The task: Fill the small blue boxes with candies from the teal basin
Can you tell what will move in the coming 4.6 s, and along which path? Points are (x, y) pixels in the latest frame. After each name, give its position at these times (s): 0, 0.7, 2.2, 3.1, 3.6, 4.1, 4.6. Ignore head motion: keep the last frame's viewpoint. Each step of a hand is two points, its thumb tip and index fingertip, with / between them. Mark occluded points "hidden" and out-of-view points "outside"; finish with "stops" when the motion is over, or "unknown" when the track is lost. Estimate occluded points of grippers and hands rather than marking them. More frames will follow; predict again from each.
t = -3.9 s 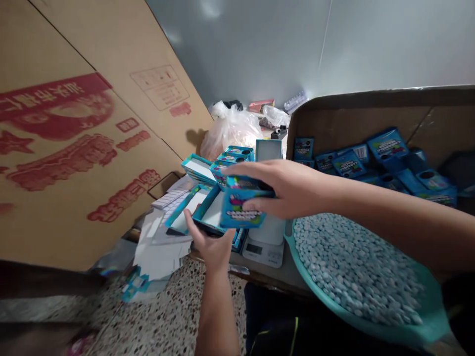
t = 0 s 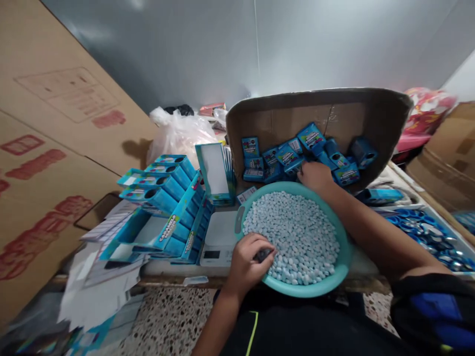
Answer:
small blue candy box: hidden (273, 208) (272, 193) (277, 209) (287, 209) stops
handful of pale candies: hidden hidden hidden (302, 211) (307, 178) (302, 186) (304, 187)
left hand: (274, 250)/(274, 252) (279, 215)/(270, 193) (280, 204)/(266, 182) (291, 225)/(274, 183) (298, 222)/(283, 193) (294, 213)/(283, 195) (293, 214)/(285, 201)
right hand: (300, 171)/(304, 170) (282, 209)/(263, 191) (284, 253)/(275, 232) (290, 219)/(292, 215) (292, 179)/(297, 177) (297, 171)/(301, 171) (299, 173)/(302, 174)

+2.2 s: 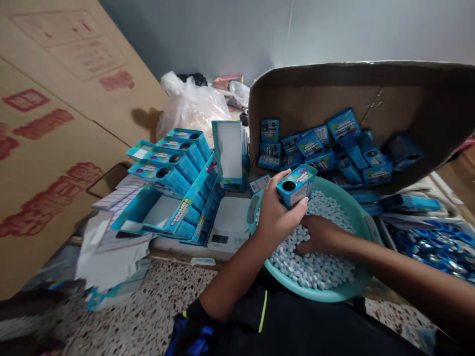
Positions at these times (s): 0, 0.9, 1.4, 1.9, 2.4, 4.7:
small blue candy box: (296, 186) (298, 204) (308, 205) (310, 201) (308, 204) (309, 210)
handful of pale candies: hidden (325, 209) (343, 174) (335, 183) (336, 183) hidden
left hand: (303, 199)/(290, 172) (313, 223)/(297, 174) (319, 221)/(305, 187) (317, 211)/(305, 188) (315, 211)/(307, 196) (321, 221)/(315, 199)
right hand: (295, 248)/(286, 224) (310, 216)/(311, 212) (326, 173)/(328, 171) (334, 164)/(335, 165) (334, 166)/(334, 167) unknown

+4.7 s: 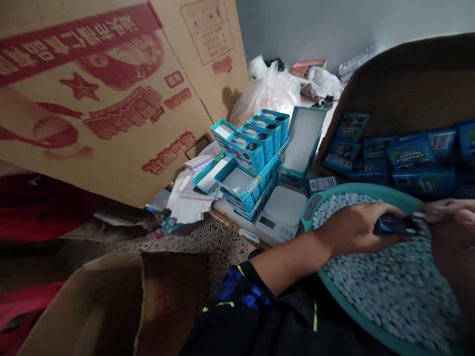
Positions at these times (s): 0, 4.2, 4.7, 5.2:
small blue candy box: (396, 226) (384, 227) (358, 190) (368, 193)
left hand: (414, 245)/(410, 217) (409, 261)/(406, 207) (379, 198)/(363, 172) (392, 201)/(370, 169)

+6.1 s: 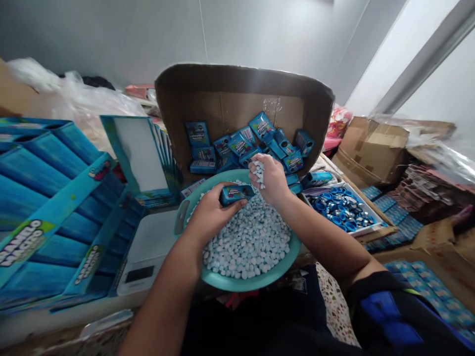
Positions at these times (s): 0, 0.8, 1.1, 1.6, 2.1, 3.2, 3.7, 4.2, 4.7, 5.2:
small blue candy box: (237, 194) (243, 192) (244, 193) (228, 189) (231, 193) (215, 194) (197, 189) (147, 230) (151, 235) (151, 235)
handful of pale candies: (258, 173) (255, 180) (253, 183) hidden hidden hidden hidden hidden hidden hidden
left hand: (249, 199)/(238, 187) (254, 198)/(244, 185) (254, 199)/(243, 187) (240, 192)/(228, 181) (242, 197)/(232, 185) (223, 187)/(207, 180) (208, 190)/(190, 180) (165, 231)/(135, 229) outside outside
right hand: (254, 155)/(255, 161) (253, 158)/(255, 170) (256, 155)/(256, 169) (234, 179)/(234, 180) (238, 186)/(238, 187) (234, 196)/(230, 196) (235, 192)/(231, 194) (232, 223)/(228, 216) (238, 231)/(239, 229) (241, 227)/(243, 229)

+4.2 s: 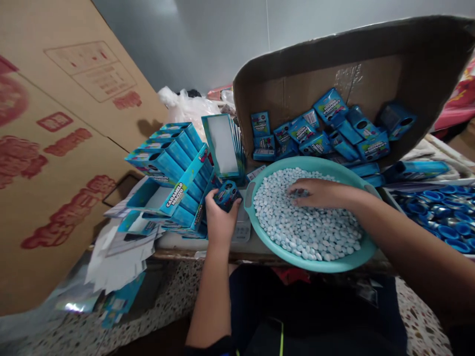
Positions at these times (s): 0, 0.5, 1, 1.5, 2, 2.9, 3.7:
left hand: (238, 199)/(220, 193) (171, 248)/(161, 263) (173, 249)/(170, 262) (175, 248)/(172, 262) (179, 250)/(175, 257) (186, 244)/(185, 244) (163, 245)/(134, 254)
right hand: (291, 202)/(286, 195) (296, 210)/(297, 209) (299, 207)/(301, 209) (291, 196)/(291, 198) (233, 184)/(231, 187) (275, 205)/(273, 207) (248, 194)/(225, 188)

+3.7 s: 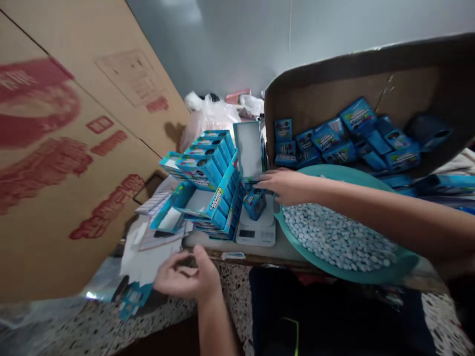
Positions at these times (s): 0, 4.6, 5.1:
small blue candy box: hidden outside (319, 163)
left hand: (202, 241)/(177, 247) (269, 272)/(275, 277) (332, 172)/(312, 162)
right hand: (278, 197)/(254, 189) (474, 227)/outside (327, 183)/(331, 165)

